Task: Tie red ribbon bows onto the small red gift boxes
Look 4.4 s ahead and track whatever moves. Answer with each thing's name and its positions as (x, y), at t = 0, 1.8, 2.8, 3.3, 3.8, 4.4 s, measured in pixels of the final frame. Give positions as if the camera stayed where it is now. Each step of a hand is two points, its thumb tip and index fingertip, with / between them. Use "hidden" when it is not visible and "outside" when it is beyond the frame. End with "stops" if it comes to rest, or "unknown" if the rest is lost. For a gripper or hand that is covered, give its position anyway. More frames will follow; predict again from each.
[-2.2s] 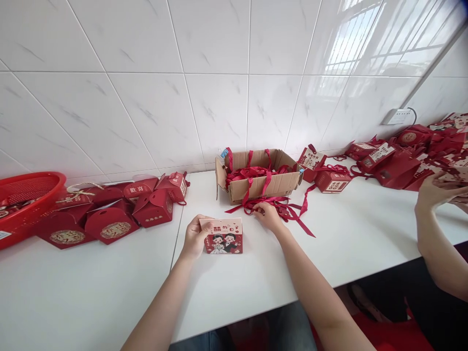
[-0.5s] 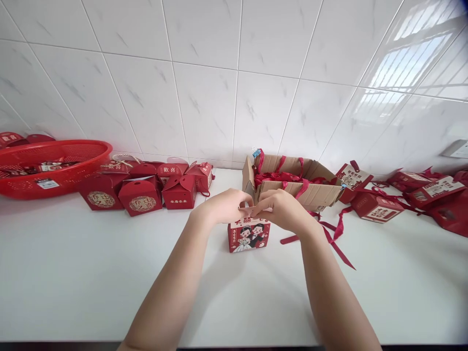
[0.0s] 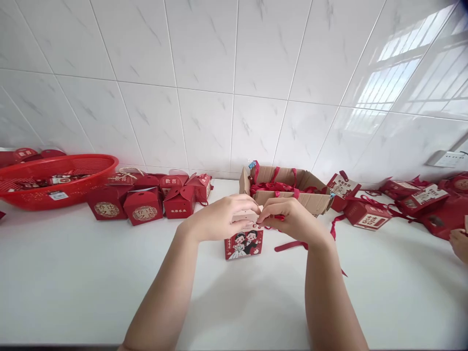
red gift box with cartoon couple: (244, 241) hidden (241, 242) (241, 244) (243, 247) (247, 250)
short red ribbon: (269, 223) (269, 221) (245, 229) (247, 229) (246, 233) (243, 234)
right hand: (261, 221)/(258, 227) (270, 222)/(272, 227) (248, 233)/(247, 233) (252, 231)/(256, 218) (247, 235)/(255, 238) (247, 234)/(258, 240)

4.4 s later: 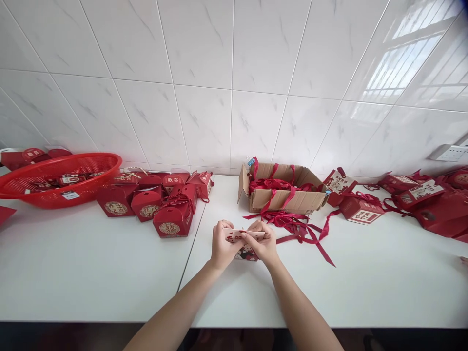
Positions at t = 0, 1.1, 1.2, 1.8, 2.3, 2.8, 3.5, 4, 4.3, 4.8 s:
red gift box with cartoon couple: (245, 248) (233, 259) (233, 257) (237, 261) (241, 318) outside (244, 327) (242, 264) (241, 271) (240, 272)
short red ribbon: (241, 233) (225, 224) (225, 224) (227, 235) (236, 284) outside (237, 347) (242, 231) (241, 241) (238, 242)
left hand: (247, 237)/(231, 231) (224, 216)/(217, 209) (223, 216)/(221, 213) (230, 236)/(235, 231) (244, 286)/(249, 277) outside (239, 338)/(248, 342) (245, 236)/(248, 230) (243, 248)/(243, 230) (242, 255)/(248, 234)
right hand: (244, 234)/(254, 238) (236, 241)/(247, 245) (237, 241)/(248, 244) (240, 248)/(247, 249) (249, 296)/(255, 298) outside (251, 339)/(250, 327) (248, 237)/(246, 231) (248, 249)/(245, 244) (246, 254)/(244, 247)

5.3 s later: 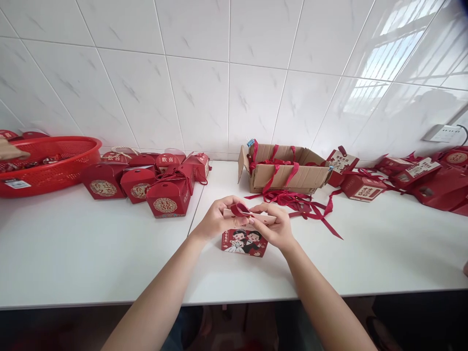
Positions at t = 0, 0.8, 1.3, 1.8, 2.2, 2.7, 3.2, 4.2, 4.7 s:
red gift box with cartoon couple: (244, 239) (245, 239) (246, 239) (245, 239) (246, 239) (246, 239) (248, 239) (264, 207) (253, 201)
short red ribbon: (240, 210) (240, 209) (240, 208) (240, 210) (239, 210) (238, 209) (242, 206) (289, 180) (278, 186)
left hand: (249, 221)/(247, 212) (250, 221)/(249, 214) (251, 220)/(253, 213) (249, 219)/(252, 214) (249, 220)/(251, 215) (250, 218)/(251, 215) (248, 219)/(251, 208) (250, 211)/(247, 196) (236, 196)/(232, 193)
right hand: (251, 220)/(251, 214) (251, 220)/(253, 215) (253, 218)/(254, 215) (252, 218)/(257, 218) (252, 218)/(257, 219) (251, 216)/(256, 219) (252, 216)/(251, 212) (288, 189)/(288, 186) (275, 193)/(278, 194)

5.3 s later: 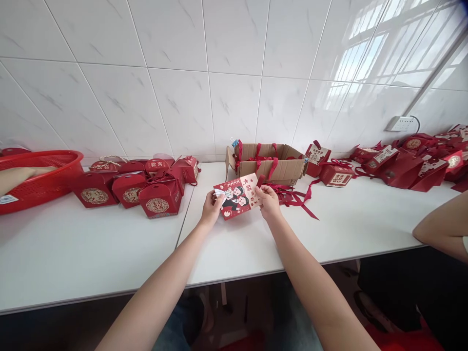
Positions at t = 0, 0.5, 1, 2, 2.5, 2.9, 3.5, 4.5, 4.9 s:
red gift box with cartoon couple: (238, 196) (239, 195) (234, 187) (333, 182) stops
short red ribbon: (260, 181) (261, 179) (237, 159) hidden hidden hidden hidden hidden hidden
red gift box with cord handle: (161, 196) (161, 196) (161, 196) (161, 196) (161, 196) (158, 197) (211, 209) (225, 202) (224, 201)
long red ribbon: hidden hidden hidden hidden hidden hidden hidden (271, 193) (248, 213)
left hand: (224, 194)/(221, 192) (225, 194)/(228, 197) (229, 201)/(224, 188) (236, 211)/(234, 198) (206, 195)/(195, 180) (176, 198)/(138, 190) (210, 220)/(192, 191) (218, 210)/(206, 182) (217, 209)/(209, 183)
right hand: (255, 188)/(261, 189) (257, 185)/(260, 187) (246, 192)/(246, 193) unknown

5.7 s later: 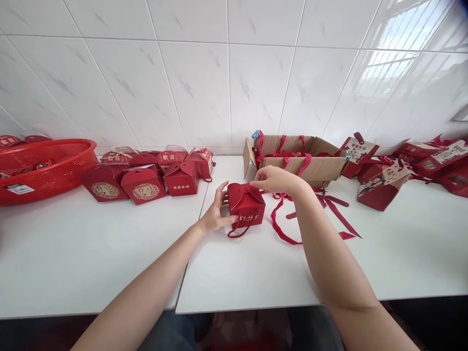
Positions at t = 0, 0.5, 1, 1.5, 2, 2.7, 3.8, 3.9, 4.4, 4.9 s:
long red ribbon: (275, 223) (274, 223) (273, 222) (274, 222) (276, 218) (275, 218) (270, 196) (267, 197) (263, 189) (263, 195)
left hand: (239, 217)/(229, 182) (239, 217)/(229, 182) (238, 217)/(229, 182) (238, 216)/(228, 182) (238, 213)/(229, 180) (238, 213)/(229, 181) (239, 215)/(230, 181) (239, 215)/(230, 181) (236, 211)/(230, 183) (234, 196)/(225, 190)
right hand: (252, 186)/(261, 188) (263, 186)/(257, 185) (257, 187)/(256, 188) (255, 188)/(258, 195) (249, 195)/(253, 192) (259, 187)/(253, 182) (318, 120)/(306, 112) (341, 115)/(331, 105) (338, 113)/(335, 109) (242, 169)/(245, 169)

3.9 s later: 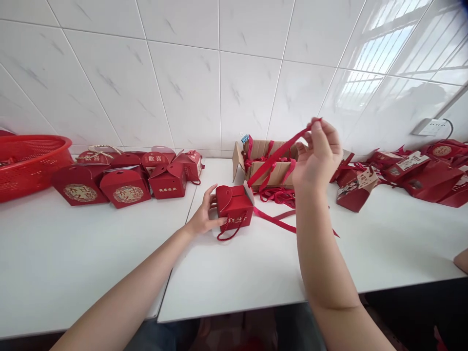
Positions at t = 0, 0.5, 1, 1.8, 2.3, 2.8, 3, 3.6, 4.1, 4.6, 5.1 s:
red gift box with cord handle: (235, 208) (234, 211) (234, 212) (233, 212) (234, 212) (235, 214) (235, 214) (235, 214) (235, 214) (234, 213) (232, 218)
long red ribbon: (254, 200) (250, 192) (250, 198) (249, 210) (246, 208) (247, 206) (251, 195) (234, 194) (236, 193) stops
left hand: (227, 219)/(219, 185) (224, 215)/(219, 186) (222, 199)/(214, 194) (215, 201)/(210, 194) (209, 189)/(215, 198) (213, 193)/(213, 202) (194, 184)/(195, 189) (168, 184)/(167, 189) (138, 178)/(138, 180) (146, 103)/(150, 116) (164, 87)/(170, 107)
right hand: (319, 126)/(311, 117) (317, 124)/(314, 121) (230, 173)/(233, 173) (219, 190)/(221, 185) (217, 191)/(218, 191) (228, 186)/(227, 186) (262, 192)/(249, 184) (269, 206)/(265, 200) (286, 164)/(283, 164) (280, 158)/(275, 157) (289, 135)/(286, 148)

